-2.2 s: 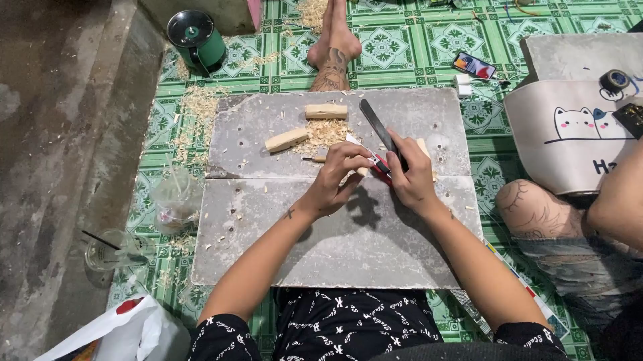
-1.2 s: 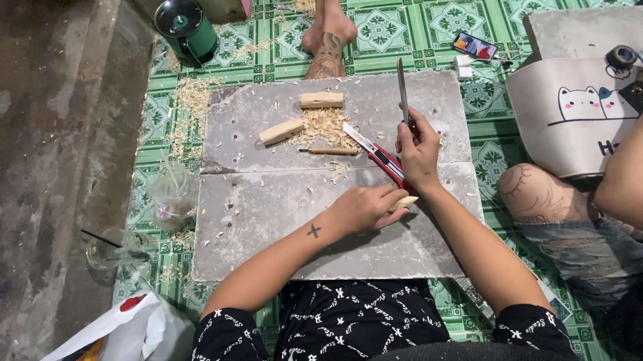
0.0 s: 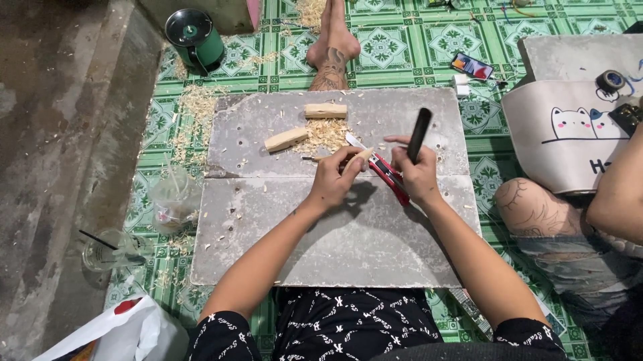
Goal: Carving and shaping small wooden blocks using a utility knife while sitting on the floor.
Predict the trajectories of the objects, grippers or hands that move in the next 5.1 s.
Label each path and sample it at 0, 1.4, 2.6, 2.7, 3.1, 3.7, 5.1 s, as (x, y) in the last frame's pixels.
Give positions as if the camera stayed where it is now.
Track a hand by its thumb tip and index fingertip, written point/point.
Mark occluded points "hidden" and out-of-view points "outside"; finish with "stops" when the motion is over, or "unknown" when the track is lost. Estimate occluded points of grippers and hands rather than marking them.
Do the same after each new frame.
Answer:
black flat sanding file: (418, 137) (453, 126) (450, 126) (449, 125) (436, 130) (423, 133) (398, 124)
tapered carved wood piece: (359, 158) (398, 133) (396, 137) (395, 136) (383, 146) (371, 158) (354, 151)
left hand: (363, 157)/(367, 154) (418, 240)/(448, 208) (163, 210)/(153, 192) (151, 197)/(152, 187) (268, 152)/(260, 152) (382, 163)/(382, 154) (362, 154)/(368, 135)
right hand: (394, 149)/(385, 140) (418, 129)/(423, 146) (411, 134)/(414, 144) (409, 134)/(412, 143) (396, 140)/(393, 142) (387, 149)/(385, 146) (402, 143)/(389, 130)

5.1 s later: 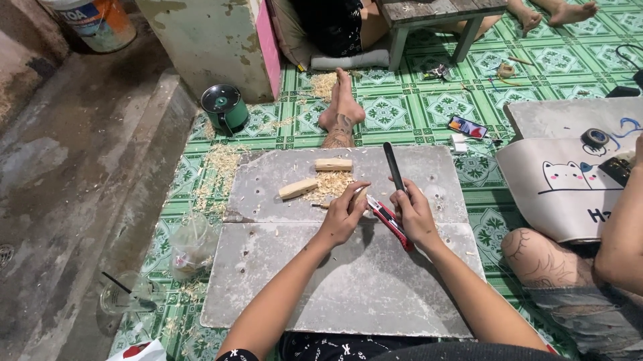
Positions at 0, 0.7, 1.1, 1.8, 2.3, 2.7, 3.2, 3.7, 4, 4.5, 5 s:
black flat sanding file: (396, 175) (372, 191) (371, 193) (370, 194) (371, 195) (370, 198) stops
tapered carved wood piece: (357, 199) (360, 201) (355, 200) (356, 204) (348, 198) (342, 194) (357, 206) (347, 201) (346, 199) (354, 209) (341, 196)
left hand: (364, 201)/(369, 185) (367, 200)/(369, 198) (364, 198)/(366, 196) (367, 204)/(366, 210) (358, 194)/(361, 204) (352, 189)/(355, 197) (368, 203)/(369, 213) (358, 196)/(359, 204) (357, 195)/(359, 202) (367, 205)/(367, 214) (349, 189)/(353, 196)
right hand: (400, 192)/(388, 180) (379, 203)/(371, 195) (380, 202)/(372, 197) (378, 203)/(371, 197) (379, 206)/(370, 201) (377, 205)/(369, 199) (375, 208)/(368, 198) stops

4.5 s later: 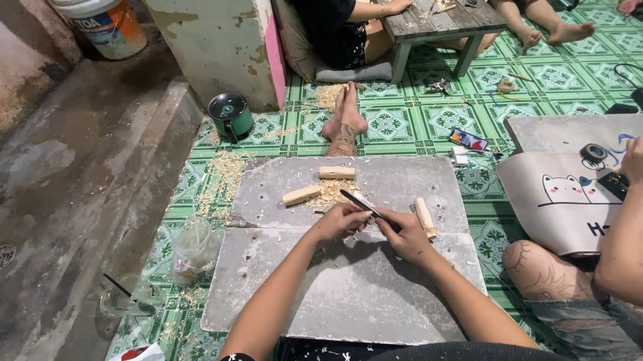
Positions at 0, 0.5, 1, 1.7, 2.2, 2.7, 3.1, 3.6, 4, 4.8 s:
black flat sanding file: (367, 209) (370, 207) (377, 199) (372, 198) (371, 200) (372, 200) (370, 201) (365, 196) (365, 198) (380, 186)
tapered carved wood piece: (358, 217) (344, 204) (350, 206) (353, 204) (350, 203) (352, 204) (355, 210) (353, 206) (364, 218) (351, 205)
left hand: (370, 213)/(370, 221) (353, 196)/(357, 204) (359, 201)/(363, 207) (363, 203)/(363, 205) (361, 204)/(359, 209) (363, 203)/(359, 212) (368, 209)/(363, 216) (367, 212)/(361, 217) (379, 223)/(372, 223) (361, 206)/(364, 203)
right hand: (376, 217)/(367, 207) (380, 219)/(371, 208) (387, 208)/(377, 196) (381, 212)/(375, 198) (380, 215)/(373, 201) (378, 215)/(372, 200) (376, 215)/(369, 200) (378, 214)/(369, 201) (379, 216)/(370, 202) (391, 208)/(387, 193)

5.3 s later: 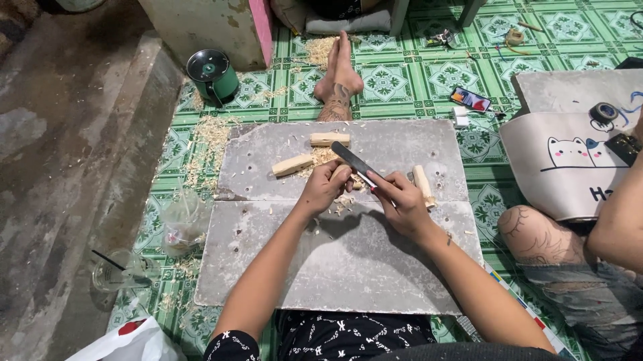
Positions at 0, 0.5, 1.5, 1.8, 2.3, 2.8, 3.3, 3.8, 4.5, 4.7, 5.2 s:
black flat sanding file: (360, 166) (361, 167) (403, 146) (413, 164) (388, 197) (387, 198) (397, 183) (395, 179) (396, 186) (386, 179) (383, 169)
tapered carved wood piece: (340, 173) (355, 186) (331, 166) (340, 172) (357, 186) (355, 184) (353, 182) (354, 182) (353, 180) stops
left hand: (349, 168)/(353, 176) (367, 183)/(368, 194) (337, 160)/(345, 168) (349, 168)/(355, 174) (367, 185)/(372, 189) (367, 183)/(370, 187) (362, 180)/(371, 164) (361, 179)/(372, 167) (361, 179)/(372, 163) (361, 178)/(371, 163) (359, 178)/(363, 167)
right hand: (375, 188)/(367, 173) (374, 188)/(367, 174) (411, 168)/(400, 153) (404, 175)/(398, 172) (374, 192)/(369, 172) (373, 194)/(367, 172) (381, 185)/(379, 165) (377, 184)/(378, 181) (372, 184)/(372, 182) (372, 185)/(371, 176) (380, 179)/(377, 159)

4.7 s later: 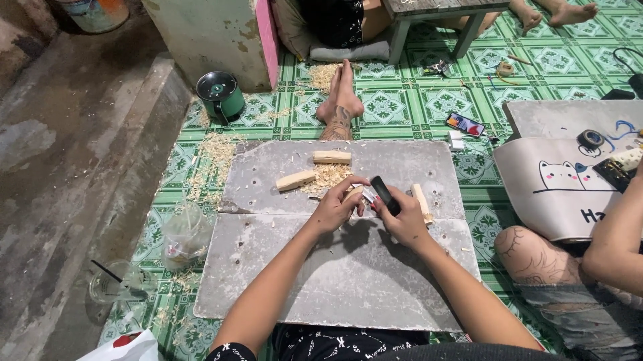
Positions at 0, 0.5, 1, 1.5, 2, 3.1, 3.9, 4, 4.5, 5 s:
black flat sanding file: (386, 196) (382, 185) (369, 193) (367, 193) (367, 193) (372, 180) (363, 185) stops
left hand: (361, 193)/(371, 180) (359, 193)/(364, 184) (364, 194)/(359, 195) (367, 200)/(361, 204) (362, 195)/(360, 202) (365, 196)/(360, 192) (361, 191)/(350, 198) (368, 201)/(356, 206) (362, 193)/(352, 198) (371, 200)/(361, 202)
right hand: (372, 200)/(371, 192) (379, 195)/(377, 176) (371, 203)/(367, 179) (370, 204)/(366, 186) (370, 202)/(366, 188) (386, 198)/(377, 177) (376, 206)/(363, 188) stops

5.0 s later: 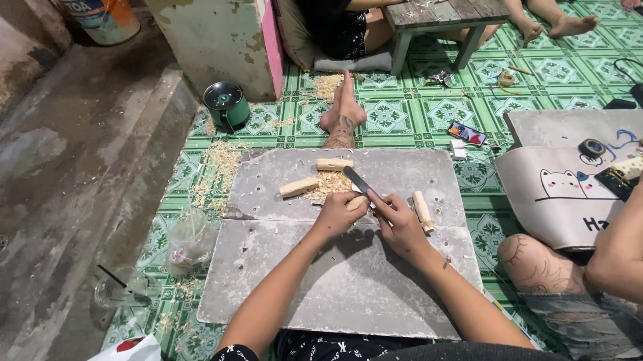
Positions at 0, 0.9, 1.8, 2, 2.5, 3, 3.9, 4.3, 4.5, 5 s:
black flat sanding file: (366, 190) (374, 187) (368, 195) (365, 196) (367, 198) (370, 197) (369, 197) (369, 197) (369, 196) (399, 184)
tapered carved wood piece: (356, 203) (340, 188) (351, 195) (342, 190) (341, 189) (364, 210) (353, 199) (358, 201) (345, 192) (342, 194)
left hand: (372, 206)/(363, 209) (351, 186)/(353, 192) (363, 201)/(360, 199) (355, 194)/(352, 192) (353, 194)/(350, 192) (376, 216)/(373, 211) (367, 210)/(360, 205) (371, 210)/(366, 204) (365, 203)/(357, 200) (351, 187)/(358, 197)
right hand: (377, 211)/(368, 193) (387, 205)/(380, 186) (382, 209)/(373, 194) (379, 212)/(369, 197) (382, 211)/(371, 197) (385, 209)/(376, 196) (382, 209)/(372, 197) (382, 208)/(373, 197) (383, 208)/(375, 197) (400, 201)/(401, 184)

